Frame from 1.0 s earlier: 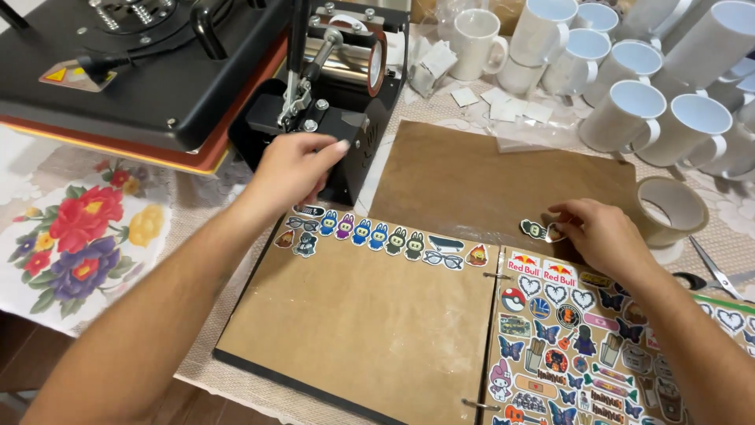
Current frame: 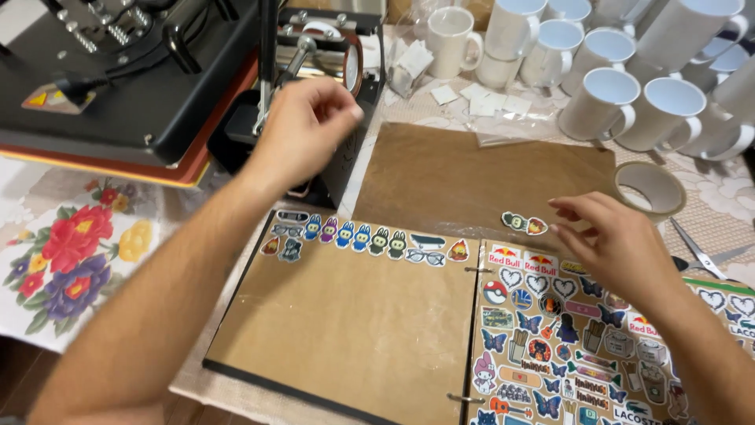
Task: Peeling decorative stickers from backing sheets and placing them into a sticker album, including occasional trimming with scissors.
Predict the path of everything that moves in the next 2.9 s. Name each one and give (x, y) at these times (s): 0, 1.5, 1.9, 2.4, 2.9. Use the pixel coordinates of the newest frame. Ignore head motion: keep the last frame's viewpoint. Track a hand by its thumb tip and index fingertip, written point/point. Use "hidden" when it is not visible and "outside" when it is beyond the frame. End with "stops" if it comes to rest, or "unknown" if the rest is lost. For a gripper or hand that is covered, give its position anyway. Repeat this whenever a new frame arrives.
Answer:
small piece of clear tape: (359, 116) (546, 267) (547, 266) (572, 269) (561, 279)
left hand: (356, 112)/(353, 119) (530, 267)/(522, 261) (533, 269)/(525, 262) (519, 248)/(535, 246) (540, 274)/(551, 277)
right hand: (554, 234)/(549, 207) (569, 294)/(619, 218) (564, 274)/(573, 269) (588, 283)/(587, 268) (564, 293)/(557, 284)

